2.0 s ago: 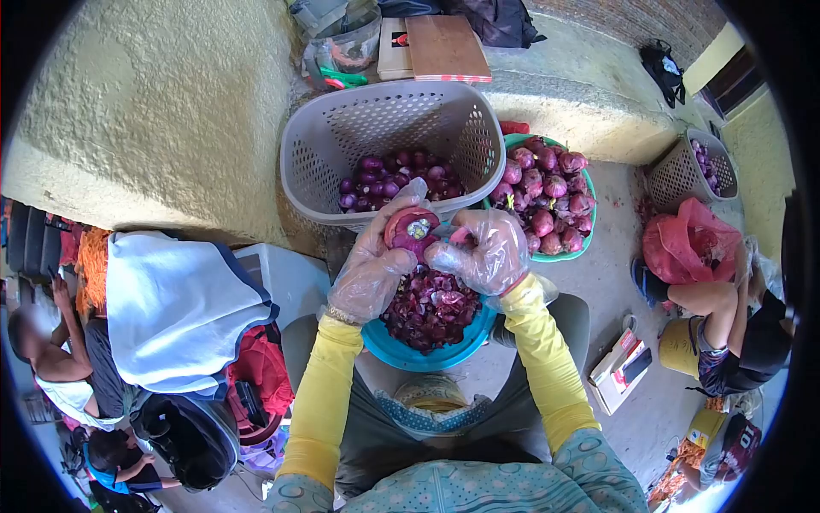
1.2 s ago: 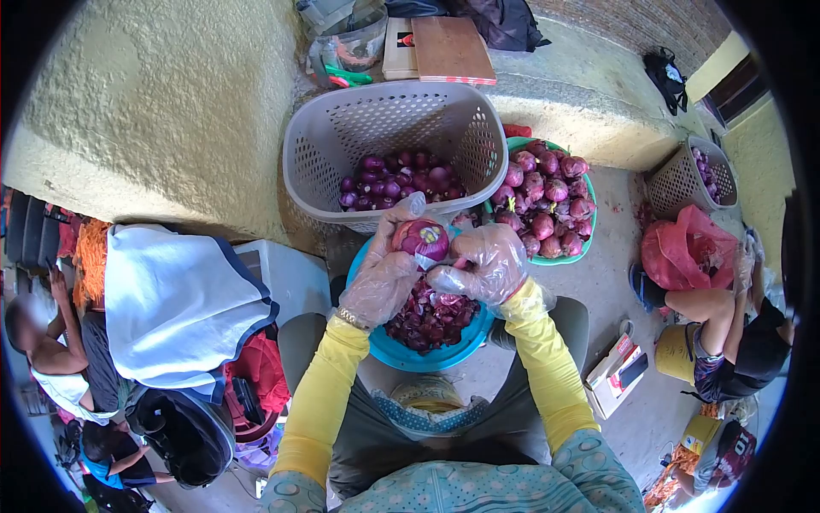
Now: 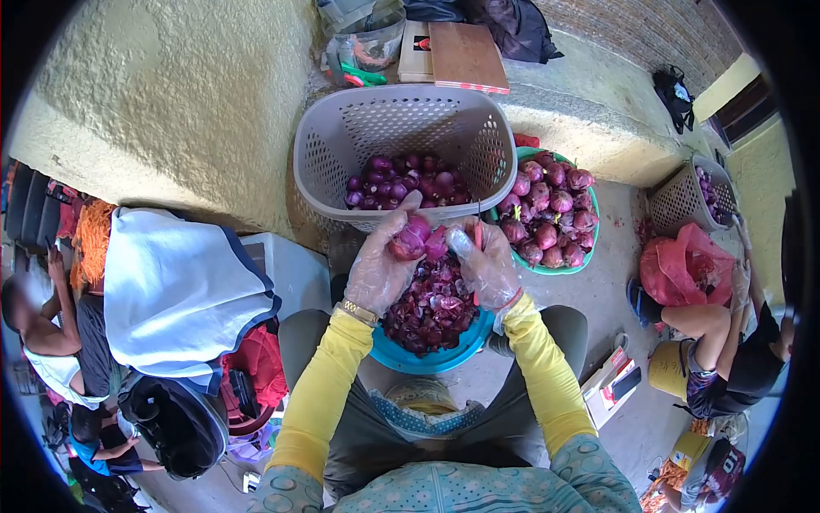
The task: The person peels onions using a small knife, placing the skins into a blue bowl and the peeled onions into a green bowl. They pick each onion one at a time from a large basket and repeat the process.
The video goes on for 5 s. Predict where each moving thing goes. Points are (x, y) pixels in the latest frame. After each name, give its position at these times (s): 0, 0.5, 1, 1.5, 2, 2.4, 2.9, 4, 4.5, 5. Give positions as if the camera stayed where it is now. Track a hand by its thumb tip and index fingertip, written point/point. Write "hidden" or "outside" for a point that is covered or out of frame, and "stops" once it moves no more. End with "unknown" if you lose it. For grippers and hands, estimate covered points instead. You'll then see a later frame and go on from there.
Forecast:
red onion: (409, 236) (385, 225) (389, 227) (405, 234) (410, 234) (415, 237) (411, 234) (414, 249) (405, 254) (408, 249)
small red-handled knife: (475, 236) (460, 257) (445, 272) (442, 249) (443, 247) (442, 254) (456, 246) (459, 243) (451, 259) (493, 241)
left hand: (396, 213)/(410, 195) (367, 211)/(376, 194) (367, 214)/(385, 196) (390, 207)/(411, 199) (390, 205)/(416, 202) (392, 210)/(420, 209) (383, 205)/(413, 207) (403, 218)/(417, 221) (398, 228)/(406, 224) (402, 221)/(415, 217)
right hand: (449, 232)/(444, 238) (436, 266)/(441, 266) (424, 295)/(424, 271) (418, 272)/(431, 231) (416, 267)/(436, 239) (417, 272)/(442, 256) (421, 262)/(435, 229) (435, 252)/(453, 249) (425, 266)/(427, 261) (464, 253)/(467, 251)

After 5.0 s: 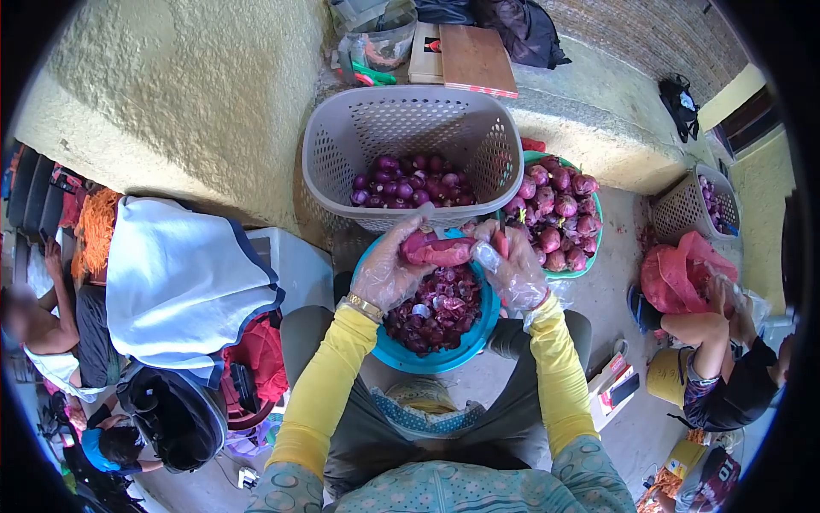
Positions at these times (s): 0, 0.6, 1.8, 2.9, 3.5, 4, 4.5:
red onion: (415, 248) (387, 226) (417, 238) (415, 239) (397, 223) (414, 180) hidden
small red-handled knife: (500, 241) (463, 282) (444, 253) (460, 251) (465, 275) hidden hidden
left hand: (411, 220)/(424, 215) (368, 201)/(381, 195) (381, 212)/(417, 204) (389, 217)/(418, 208) (372, 201)/(391, 198) (373, 198)/(405, 193) (380, 210)/(392, 202)
right hand: (471, 252)/(474, 250) (437, 303)/(469, 298) (420, 259)/(440, 259) (426, 257)/(437, 248) (440, 297)/(438, 291) (463, 298)/(463, 282) (525, 250)/(528, 232)

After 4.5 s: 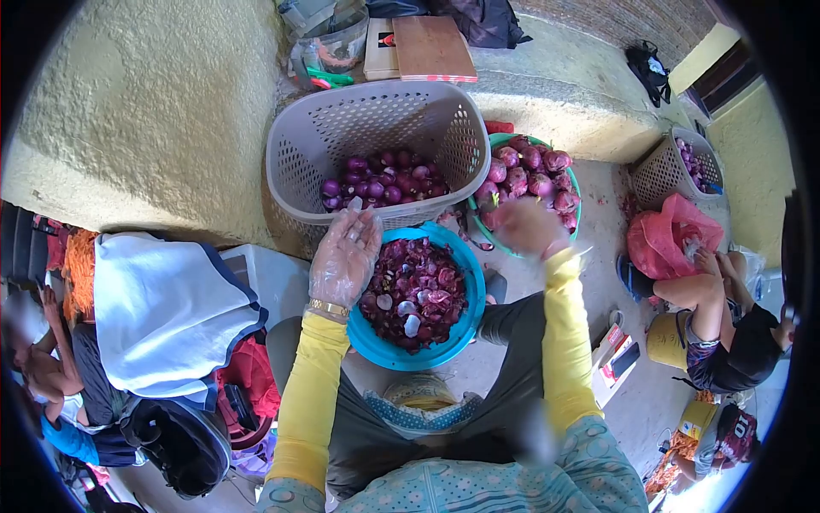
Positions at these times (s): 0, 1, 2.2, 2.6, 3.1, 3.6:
small red-handled knife: hidden (473, 261) (419, 242) (425, 224) (405, 235) (401, 233)
red onion: (539, 185) (440, 225) (361, 222) (368, 219) (370, 218) (376, 222)
left hand: (345, 215)/(356, 204) (439, 263)/(432, 217) (377, 232)/(354, 195) (379, 231)/(355, 196) (384, 231)/(357, 191) (389, 233)/(365, 195)
right hand: (500, 235)/(501, 217) (444, 234)/(445, 231) (426, 269)/(414, 248) (438, 259)/(443, 216) (423, 275)/(424, 228) (421, 282)/(421, 230)

